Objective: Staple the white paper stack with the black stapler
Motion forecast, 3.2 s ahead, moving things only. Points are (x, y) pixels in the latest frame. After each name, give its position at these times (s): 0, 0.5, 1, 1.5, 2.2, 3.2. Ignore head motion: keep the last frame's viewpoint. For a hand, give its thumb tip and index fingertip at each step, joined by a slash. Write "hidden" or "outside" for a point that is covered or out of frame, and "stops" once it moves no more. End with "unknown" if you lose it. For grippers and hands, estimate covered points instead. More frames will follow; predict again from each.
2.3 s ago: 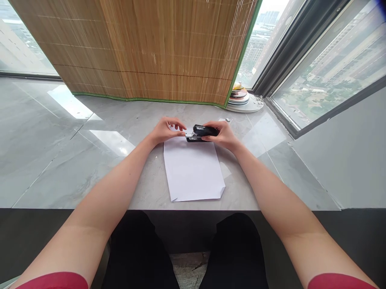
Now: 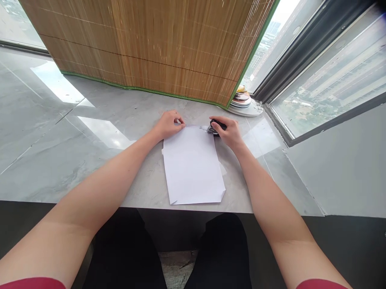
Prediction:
black stapler: (217, 127) (213, 128) (211, 128) (211, 128) (214, 125) (207, 125)
right hand: (212, 122)/(208, 120) (207, 123)/(204, 122) (206, 124)/(203, 123) (207, 125)/(202, 124) (211, 122)/(207, 121) (204, 127)/(211, 127)

